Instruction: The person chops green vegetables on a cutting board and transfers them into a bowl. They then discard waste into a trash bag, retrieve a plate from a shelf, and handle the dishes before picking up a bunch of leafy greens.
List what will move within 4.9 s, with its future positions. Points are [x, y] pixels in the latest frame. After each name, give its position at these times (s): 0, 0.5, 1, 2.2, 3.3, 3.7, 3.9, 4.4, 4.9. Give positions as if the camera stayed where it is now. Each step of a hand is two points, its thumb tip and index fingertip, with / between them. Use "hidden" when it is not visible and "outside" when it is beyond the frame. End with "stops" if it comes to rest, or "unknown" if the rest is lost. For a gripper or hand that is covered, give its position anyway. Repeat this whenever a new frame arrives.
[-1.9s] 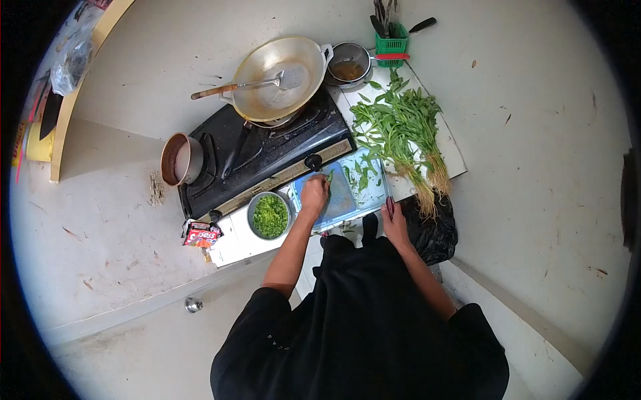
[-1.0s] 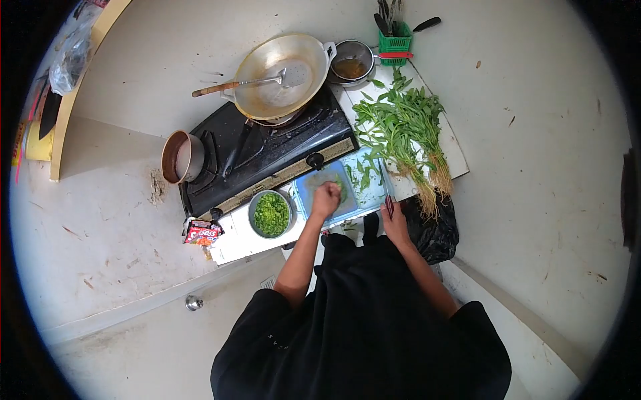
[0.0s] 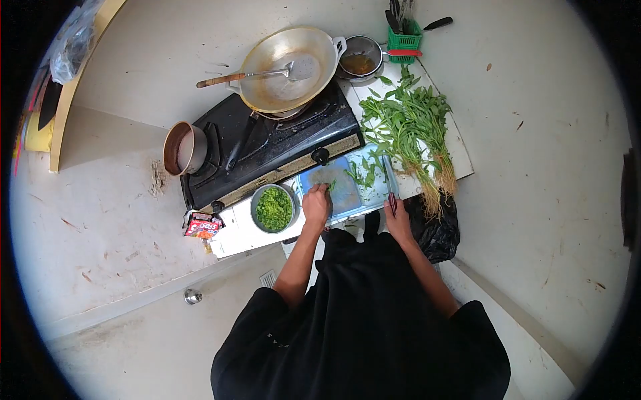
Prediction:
left hand: [326, 190]/[326, 185] [331, 186]/[333, 180] [356, 166]/[350, 165] [322, 192]/[327, 184] [325, 190]/[322, 182] [323, 184]/[320, 179] [320, 178]/[323, 175] stops

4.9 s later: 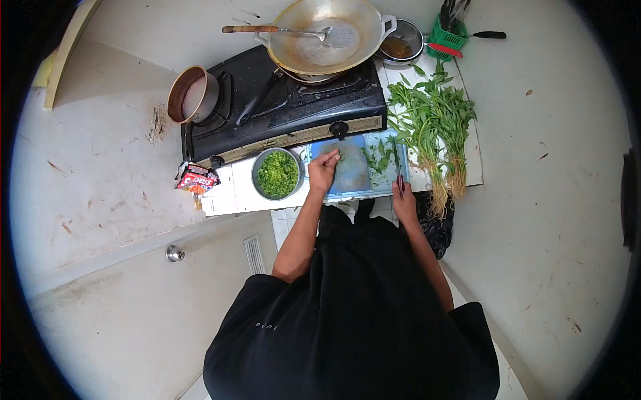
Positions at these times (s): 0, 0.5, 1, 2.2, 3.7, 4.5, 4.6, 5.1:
kitchen knife with dark red handle: [399, 170] [398, 174] [388, 174] [349, 177] [343, 171] [345, 175] [342, 172] [345, 176]
left hand: [338, 154]/[337, 148] [337, 172]/[338, 164] [336, 165]/[336, 160] [332, 164]/[332, 161] stops
right hand: [394, 180]/[398, 184] [393, 186]/[397, 189] [386, 187]/[390, 191] [355, 188]/[361, 186] [350, 185]/[357, 183] [352, 187]/[359, 186] [350, 184]/[356, 184] [352, 189]/[358, 188]

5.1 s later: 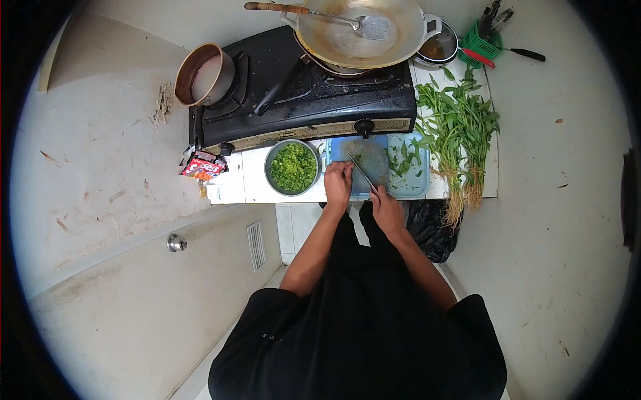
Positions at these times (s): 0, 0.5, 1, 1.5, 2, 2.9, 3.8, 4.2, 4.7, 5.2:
right hand: [372, 192]/[378, 191] [369, 186]/[375, 184] [368, 187]/[376, 186] [370, 192]/[376, 191] [369, 188]/[375, 186] [368, 188]/[375, 185] [369, 190]/[376, 188] [370, 193]/[377, 191] [368, 192]/[375, 188] [361, 185]/[369, 182]

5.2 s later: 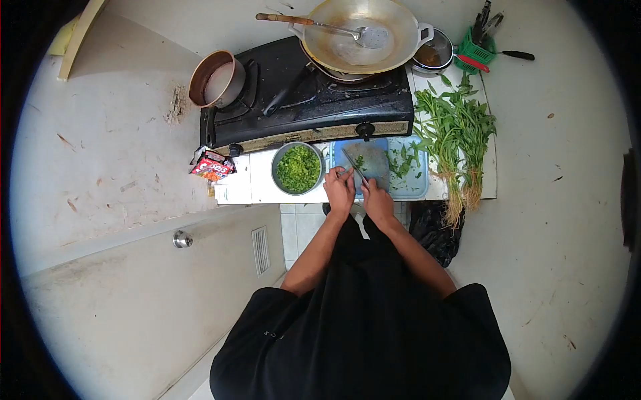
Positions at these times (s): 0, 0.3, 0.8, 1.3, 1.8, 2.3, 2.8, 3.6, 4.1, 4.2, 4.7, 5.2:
kitchen knife with dark red handle: [360, 174] [363, 177] [363, 180] [365, 182] [372, 171] [422, 186] [430, 197] [436, 204] stops
handful of loose green leaves: [399, 166] [399, 166] [399, 166] [399, 166] [399, 166] [399, 166] [402, 158] [405, 157] [405, 152] [407, 152] [414, 149] [409, 154]
left hand: [351, 175]/[351, 167] [350, 170]/[348, 165] [349, 169]/[346, 167] [342, 167]/[342, 164] [347, 166]/[348, 163] [393, 155]/[386, 150] [398, 146]/[395, 146] [403, 150]/[398, 148] [404, 147]/[401, 147] [407, 145]/[404, 144] [416, 148]/[407, 144] [411, 154]/[409, 152]
right hand: [362, 185]/[370, 183] [367, 191]/[374, 188] [367, 192]/[374, 190] [371, 194]/[376, 191] [377, 182]/[383, 180] [419, 203]/[422, 202] [426, 208]/[428, 210] [433, 217]/[434, 220] [433, 212]/[434, 214] stops

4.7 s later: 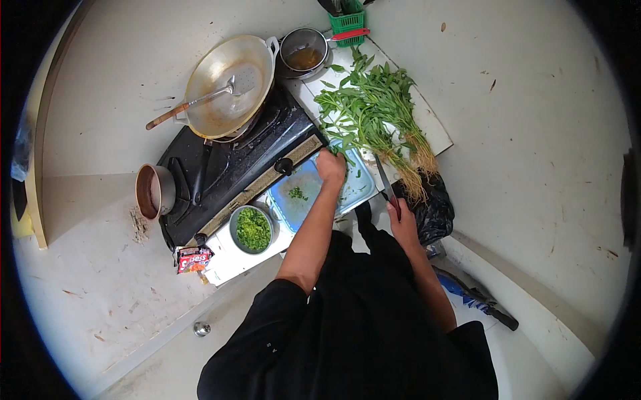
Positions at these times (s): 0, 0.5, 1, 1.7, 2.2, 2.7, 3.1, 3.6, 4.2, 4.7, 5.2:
kitchen knife with dark red handle: [388, 188] [384, 188] [366, 186] [349, 190] [344, 194] [335, 211] [333, 210] [343, 198] [340, 200] [336, 212] [340, 206]
handful of loose green leaves: [338, 153] [333, 162] [310, 200] [307, 200] [304, 201] [305, 205] [295, 203] [313, 199] [297, 200] [306, 202] [307, 203]
left hand: [340, 151]/[331, 152] [337, 161]/[334, 160] [313, 200]/[311, 200] [309, 204]/[303, 202] [301, 206]/[299, 201] [304, 212]/[301, 202] [293, 209]/[289, 200] [313, 203]/[313, 195] [300, 195]/[300, 193] [306, 201]/[304, 201] [311, 199]/[304, 203]
right hand: [389, 203]/[393, 203] [386, 203]/[391, 202] [369, 200]/[373, 197] [354, 202]/[360, 199] [351, 206]/[357, 202] [344, 221]/[353, 217] [342, 221]/[349, 217] [350, 211]/[355, 208] [348, 212]/[353, 207] [344, 222]/[353, 219] [346, 217]/[353, 215]

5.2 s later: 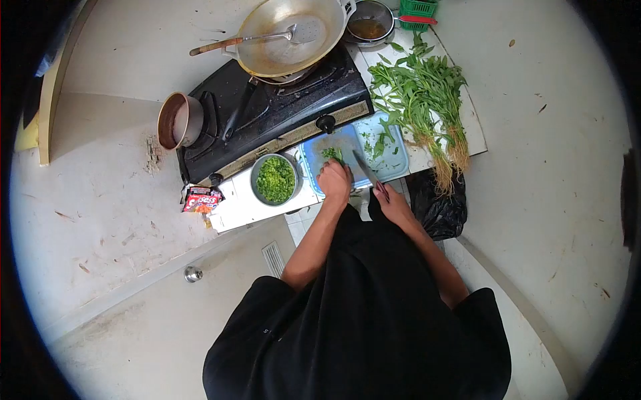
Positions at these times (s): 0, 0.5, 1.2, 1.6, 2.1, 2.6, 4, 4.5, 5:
kitchen knife with dark red handle: [372, 177] [361, 178] [350, 152] [363, 162] [366, 166] [370, 167] [369, 172] stops
handful of loose green leaves: [340, 165] [323, 158] [330, 165] [329, 165] [329, 171] [326, 169] stops
left hand: [345, 163]/[336, 166] [319, 156]/[317, 153] [324, 167]/[323, 165] [328, 171]/[325, 166] [322, 168]/[329, 161] [323, 159]/[324, 158] [324, 168]/[321, 164] stops
right hand: [375, 189]/[381, 190] [371, 187]/[376, 185] [359, 159]/[364, 156] [374, 174]/[380, 172] [375, 177]/[381, 175] [378, 177]/[384, 176] [378, 182]/[385, 181] stops

